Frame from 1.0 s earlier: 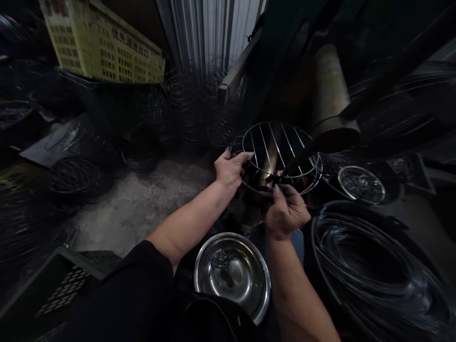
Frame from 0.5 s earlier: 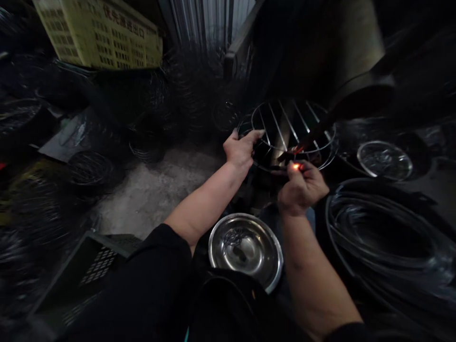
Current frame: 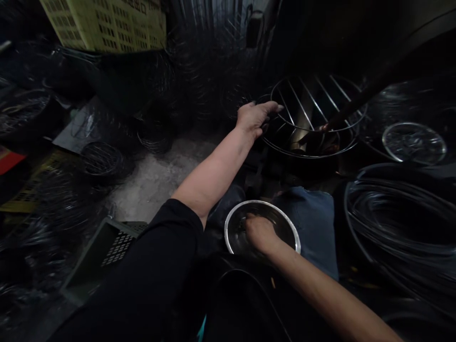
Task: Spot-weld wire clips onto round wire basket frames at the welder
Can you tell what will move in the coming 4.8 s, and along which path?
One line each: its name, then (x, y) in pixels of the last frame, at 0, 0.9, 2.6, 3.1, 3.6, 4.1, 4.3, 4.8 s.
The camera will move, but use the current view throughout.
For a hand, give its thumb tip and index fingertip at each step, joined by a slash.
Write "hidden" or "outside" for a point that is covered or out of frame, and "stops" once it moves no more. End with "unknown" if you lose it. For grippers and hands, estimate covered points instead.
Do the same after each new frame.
round wire basket frame: (313, 116) (313, 118) (316, 110) (317, 113) (315, 117) (313, 124) (308, 130) (294, 148)
small wire clip: hidden (309, 150) (313, 141) (311, 141) (310, 140) hidden hidden hidden
left hand: (281, 95)/(262, 96) (290, 119)/(267, 119) (288, 110)/(272, 105) (287, 110)/(273, 105) (284, 112)/(260, 98) (298, 110)/(326, 102) (294, 123)/(312, 110) (277, 155)/(284, 134)

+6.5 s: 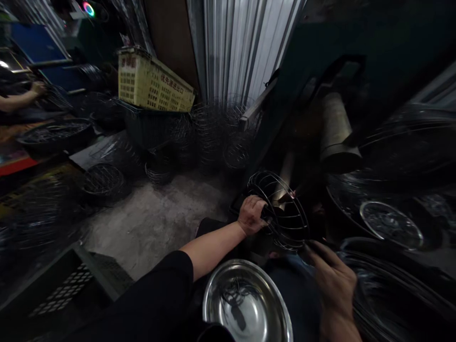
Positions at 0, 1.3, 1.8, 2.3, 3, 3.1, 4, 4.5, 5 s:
round wire basket frame: (278, 211) (281, 213) (283, 216) (281, 210) (282, 213) (281, 212) (282, 213) (284, 216) (287, 216)
left hand: (272, 217)/(267, 206) (276, 223)/(267, 209) (282, 227)/(269, 213) (284, 221)/(266, 209) (287, 224)/(267, 212) (288, 222)/(267, 209) (290, 216)/(271, 210) (291, 216)/(274, 215) unknown
right hand: (304, 243)/(308, 242) (314, 233)/(319, 230) (316, 230)/(321, 227) (302, 200)/(302, 196) (310, 210)/(311, 207) (311, 217)/(311, 213) (313, 213)/(313, 210) (321, 222)/(319, 216) (319, 219)/(317, 217)

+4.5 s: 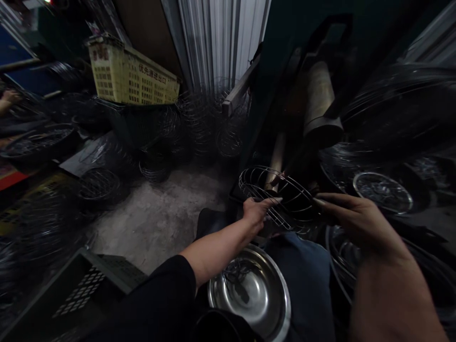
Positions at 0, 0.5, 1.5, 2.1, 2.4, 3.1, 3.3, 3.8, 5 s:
round wire basket frame: (276, 199) (279, 198) (270, 194) (276, 196) (277, 196) (275, 195) (269, 205) (273, 206) (277, 198)
right hand: (310, 199)/(309, 194) (308, 197)/(307, 195) (304, 200)/(307, 195) (310, 204)/(315, 196) (312, 203)/(316, 197) (295, 190)/(296, 188) (294, 200)/(292, 199) (290, 202)/(287, 200) (309, 203)/(311, 196)

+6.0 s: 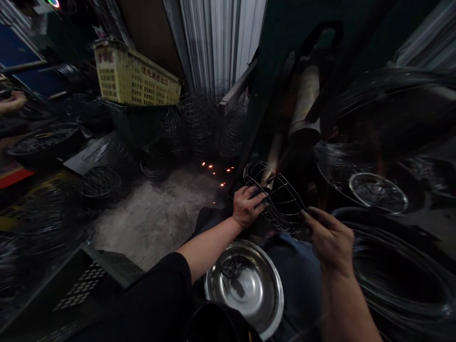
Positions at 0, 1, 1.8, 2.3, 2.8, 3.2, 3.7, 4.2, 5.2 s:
round wire basket frame: (276, 198) (273, 192) (273, 194) (270, 191) (270, 195) (271, 193) (269, 193) (269, 194) (252, 192)
left hand: (265, 203)/(265, 195) (262, 198)/(262, 189) (263, 198)/(263, 189) (259, 193)/(258, 191) (259, 195)/(258, 194) (260, 193)/(258, 192) (258, 191)/(255, 190) (261, 192)/(256, 193) (240, 191)/(240, 193)
right hand: (301, 211)/(302, 209) (300, 203)/(303, 200) (299, 195)/(301, 194) (284, 181)/(288, 182) (293, 193)/(295, 192) (293, 187)/(295, 187) (282, 179)/(285, 180) (293, 190)/(295, 189) (284, 206)/(287, 198)

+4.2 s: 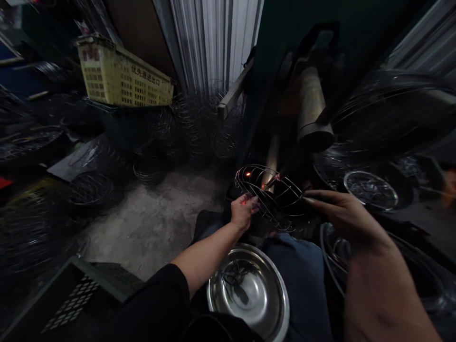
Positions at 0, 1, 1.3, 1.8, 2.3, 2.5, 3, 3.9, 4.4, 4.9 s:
round wire basket frame: (270, 198) (253, 196) (231, 193) (241, 195) (253, 199) (264, 195) (271, 194) (272, 195) (268, 199) (260, 203)
left hand: (261, 196)/(255, 196) (240, 195)/(240, 197) (218, 198)/(220, 199) unknown
right hand: (296, 195)/(297, 192) (288, 212)/(289, 202) (280, 240)/(282, 227) (261, 258)/(264, 244) (286, 214)/(286, 209) (298, 209)/(299, 204) (301, 196)/(305, 192) (295, 189)/(299, 185) (297, 194)/(300, 189) (270, 218)/(274, 222)

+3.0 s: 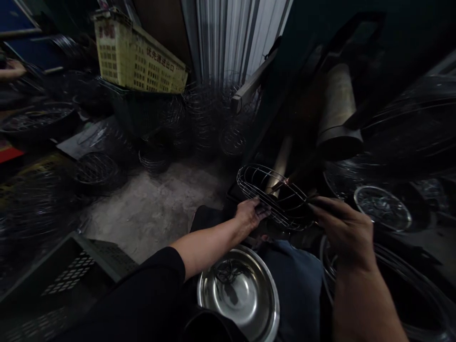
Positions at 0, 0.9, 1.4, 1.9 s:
round wire basket frame: (275, 198) (277, 199) (271, 202) (263, 206)
left hand: (259, 200)/(261, 199) (261, 201)/(264, 203) (255, 203)/(259, 204) (248, 210)/(251, 210)
right hand: (309, 206)/(313, 201) (304, 197)/(307, 193) (305, 202)/(308, 198) (272, 223)/(275, 228)

